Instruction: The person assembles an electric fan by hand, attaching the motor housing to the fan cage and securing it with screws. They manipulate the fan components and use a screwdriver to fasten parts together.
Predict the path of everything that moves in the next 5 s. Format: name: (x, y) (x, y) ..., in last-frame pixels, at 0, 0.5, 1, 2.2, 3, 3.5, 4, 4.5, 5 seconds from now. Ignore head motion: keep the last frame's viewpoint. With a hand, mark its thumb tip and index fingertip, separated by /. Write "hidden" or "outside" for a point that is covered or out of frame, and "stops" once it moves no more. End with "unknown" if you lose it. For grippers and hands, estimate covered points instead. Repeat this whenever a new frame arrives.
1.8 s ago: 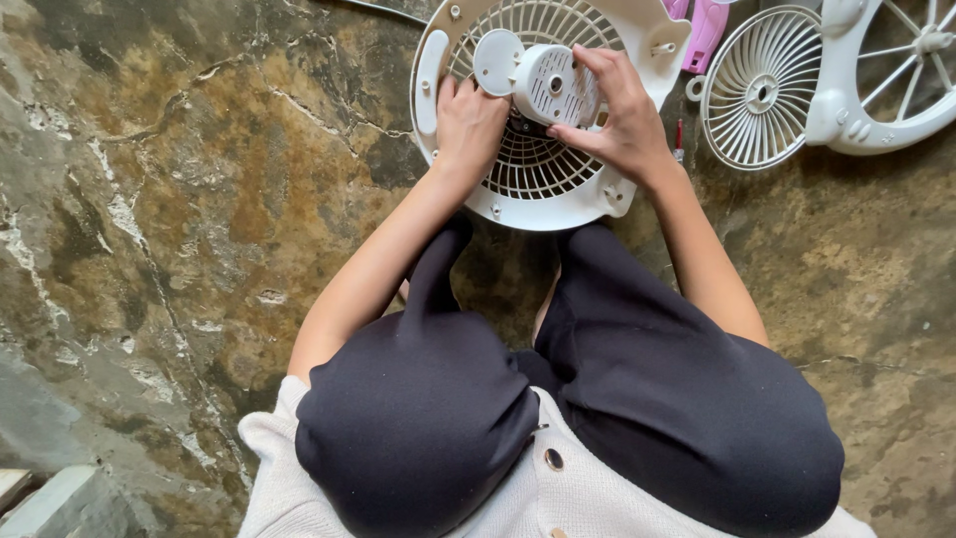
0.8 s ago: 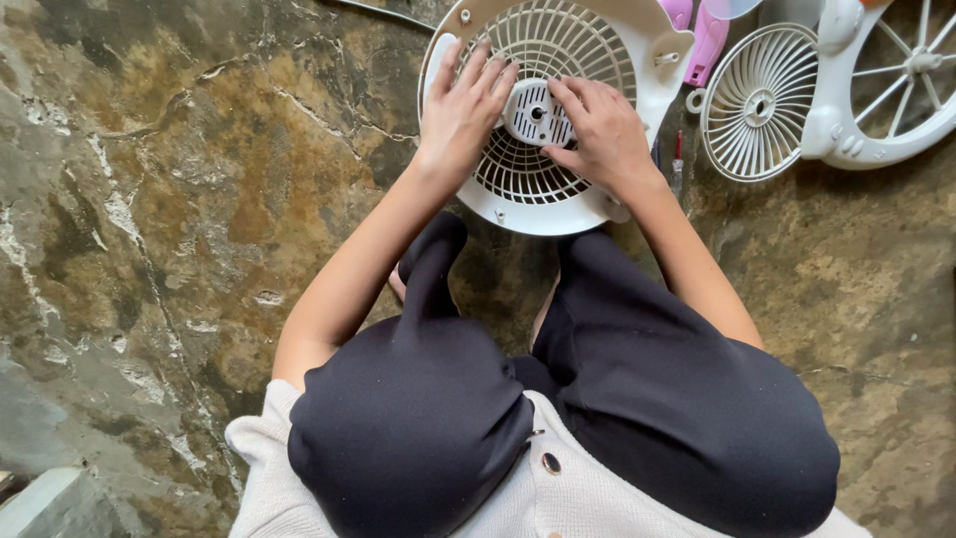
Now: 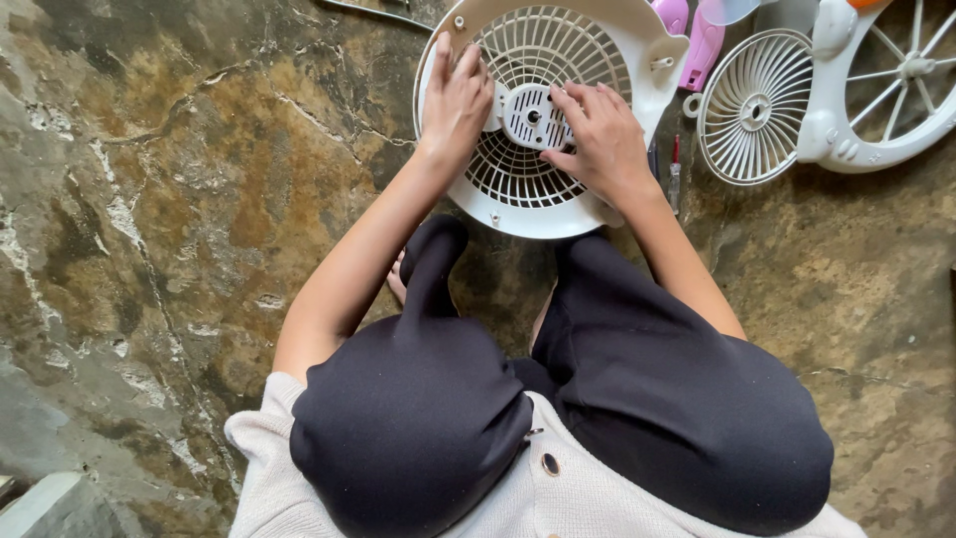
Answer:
white slotted motor housing cover: (532, 117) (538, 110) (550, 110) (535, 111) (543, 114) (544, 113) stops
small metal screw: hidden hidden hidden hidden hidden (586, 50) (590, 106) (576, 104) (582, 103)
left hand: (463, 99)/(469, 83) (462, 107)/(482, 67) (534, 145)/(554, 71) (528, 145)/(541, 70) (533, 158)/(544, 78) (534, 153)/(549, 78) stops
right hand: (547, 157)/(553, 90) (575, 140)/(580, 63) (586, 127)/(594, 104) outside outside (600, 71)/(590, 55) (599, 109)/(601, 112) (594, 110)/(591, 109) (608, 107)/(603, 109)

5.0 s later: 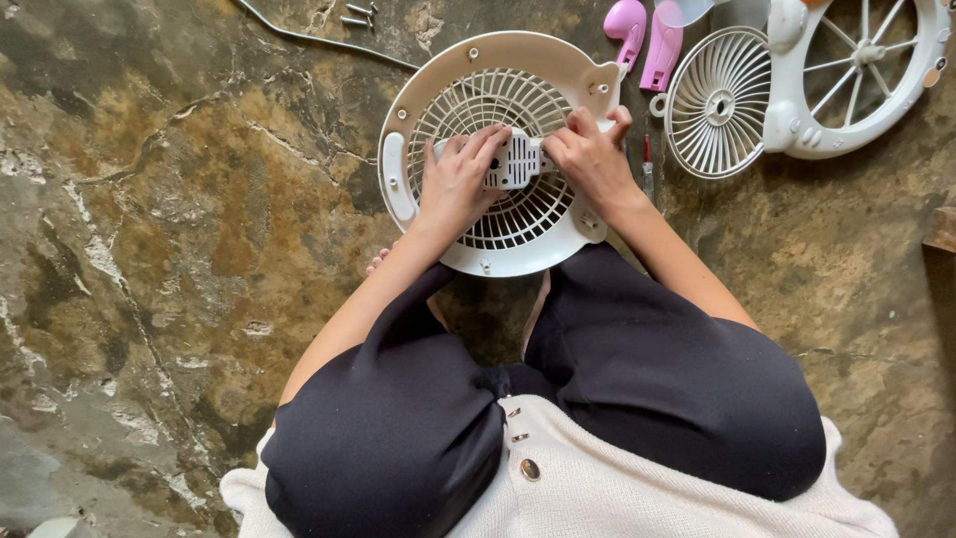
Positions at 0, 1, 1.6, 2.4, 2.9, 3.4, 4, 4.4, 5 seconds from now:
white slotted motor housing cover: (505, 158) (504, 158) (506, 154) (508, 153) (510, 145) (511, 136) (535, 132) (526, 113) (478, 84)
small metal screw: (535, 144) (547, 141) (581, 76) (561, 122) hidden hidden hidden hidden (554, 115)
left hand: (494, 196)/(505, 127) (495, 197)/(504, 128) (498, 193)/(503, 124) (500, 196)/(511, 114) (497, 192)/(520, 105) (500, 146)/(528, 88) (541, 85)/(578, 118) (520, 186)/(552, 152) (477, 131)/(485, 108)
right hand: (560, 146)/(556, 147) (558, 149)/(558, 146) (595, 86)/(593, 76) (575, 131)/(575, 121) (592, 112)/(583, 94) (599, 120)/(565, 106) (644, 75)/(586, 50) (655, 86)/(620, 61) (596, 95)/(549, 92)

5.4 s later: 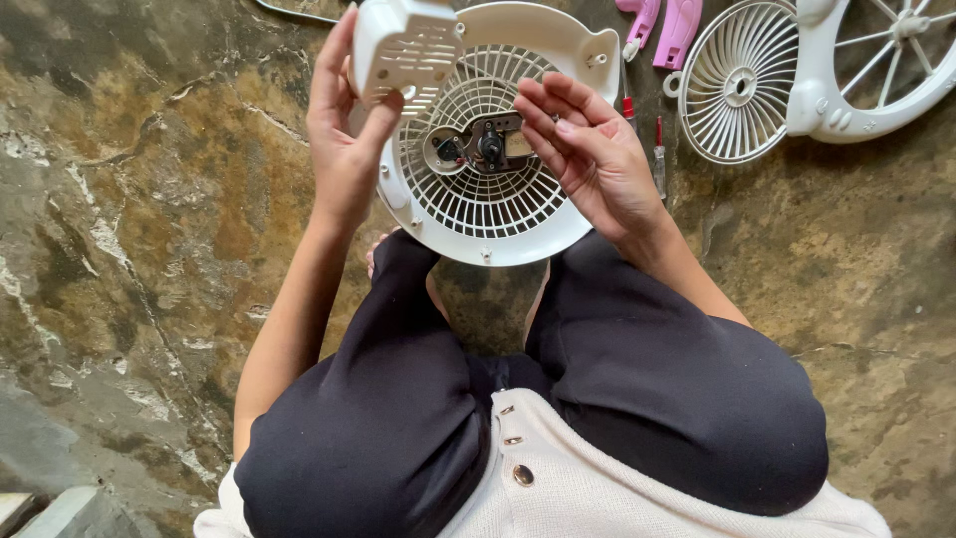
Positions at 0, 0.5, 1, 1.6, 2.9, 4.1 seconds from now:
white slotted motor housing cover: (406, 54) (366, 77) (505, 150) (506, 141) (505, 145) (500, 146)
small metal screw: (556, 118) (611, 90) (592, 104) (592, 108) hidden hidden
left hand: (400, 93)/(351, 13) (399, 137)/(293, 15) (501, 201)/(503, 106) (485, 185)/(507, 106) (514, 180)/(519, 112) (513, 184)/(518, 118)
right hand: (564, 124)/(544, 76) (624, 81)/(610, 88) (602, 110)/(587, 97) (608, 108)/(605, 101) (560, 131)/(558, 129) outside

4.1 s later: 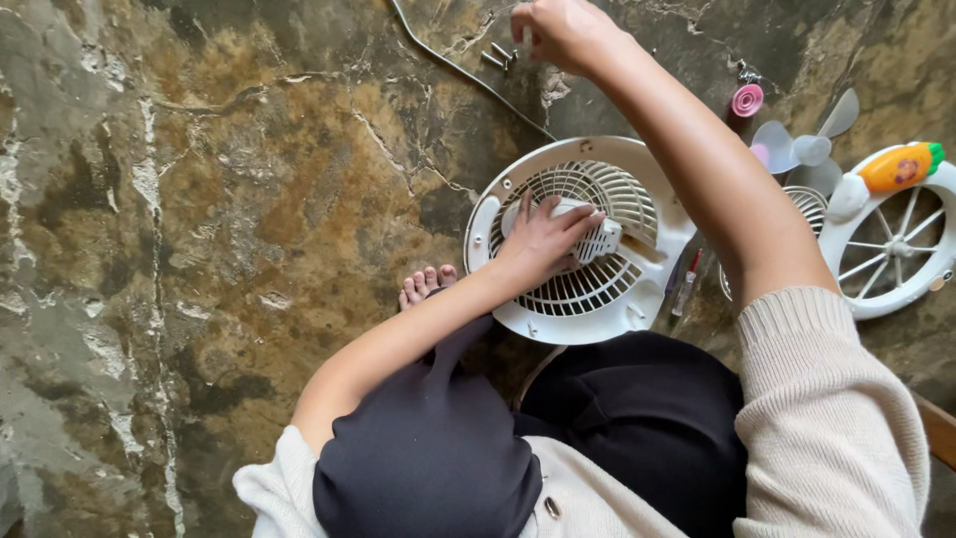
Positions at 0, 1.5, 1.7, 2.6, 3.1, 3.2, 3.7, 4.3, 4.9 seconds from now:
small metal screw: (515, 54) (609, 250) (608, 251) (612, 241) (612, 241) (612, 241) (612, 241) hidden hidden
long metal screw: (500, 51) (500, 51) (500, 51) (500, 51) (500, 51) (514, 62) (598, 128) (596, 218) (589, 217)
left hand: (571, 266)/(601, 217) (576, 273)/(605, 220) (576, 273)/(604, 220) (577, 268)/(611, 216) (559, 230)/(583, 190) (551, 224)/(573, 186) (561, 249)/(571, 191) (557, 251)/(571, 204) (557, 249)/(571, 203)
right hand: (528, 57)/(520, 35) (613, 260)/(619, 256) (614, 259)/(620, 255) (652, 171)/(662, 162) (519, 61)/(525, 48) (518, 65)/(523, 55) (608, 129)/(612, 126) (604, 231)/(606, 217) (588, 231)/(595, 211)

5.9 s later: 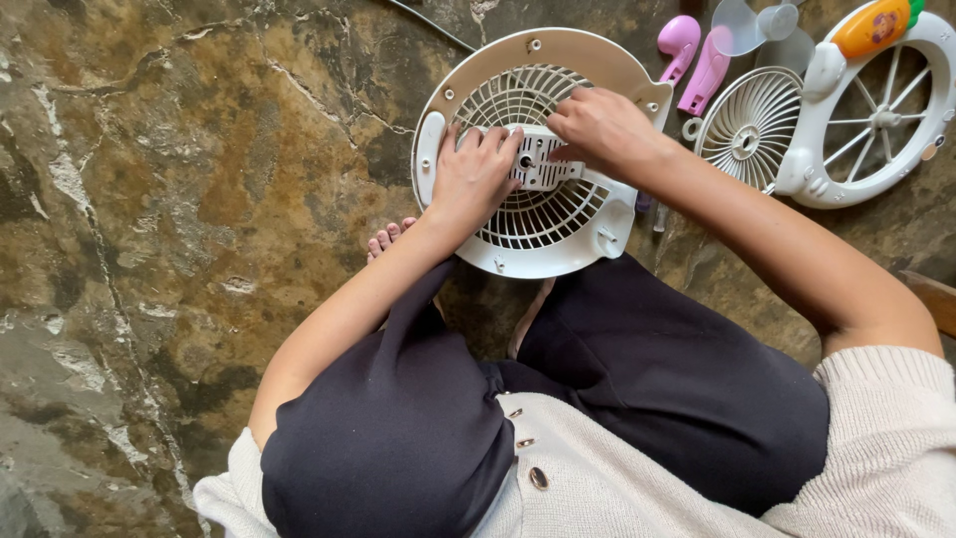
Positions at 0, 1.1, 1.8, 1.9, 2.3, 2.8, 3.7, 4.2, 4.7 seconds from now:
long metal screw: outside outside (509, 95) (522, 109) (567, 158) (544, 176) (540, 172) stops
right hand: (548, 160)/(564, 131) (427, 13)/(438, 4) (402, 14)/outside (428, 4)/outside (577, 163)/(571, 151) (556, 191)/(552, 177) (549, 199)/(547, 179) (551, 190)/(556, 186) (548, 49)/(548, 35)

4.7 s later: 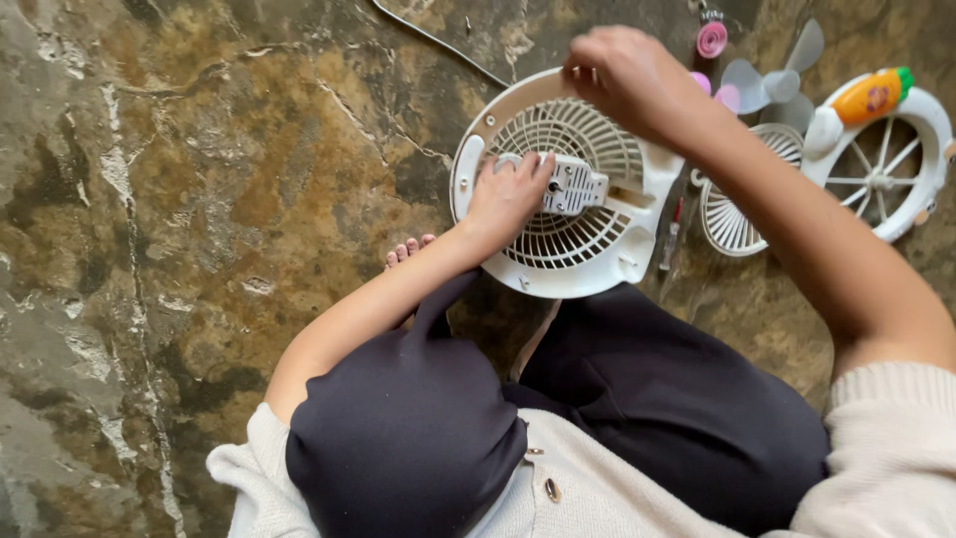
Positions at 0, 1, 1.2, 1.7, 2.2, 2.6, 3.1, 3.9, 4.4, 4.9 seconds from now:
white slotted motor housing cover: (560, 184) (552, 158) (552, 158) (554, 170) (554, 177) (556, 177) (556, 177) (559, 175) (551, 168) (543, 142)
large white fan cage: (563, 182) (563, 182) (567, 170) (573, 163) (574, 170) (578, 169) (578, 168) (580, 169) (569, 165) (569, 165)
small metal screw: (468, 24) (505, 85) (512, 98) (527, 143) (523, 148) hidden hidden (526, 147) hidden hidden
left hand: (532, 194)/(548, 152) (489, 169)/(489, 129) (484, 166)/(485, 117) (471, 160)/(516, 93) (477, 148)/(519, 96) (474, 147)/(519, 96) (483, 145)/(516, 96) (483, 146)/(520, 96) (505, 154)/(515, 86) (492, 147)/(466, 88)

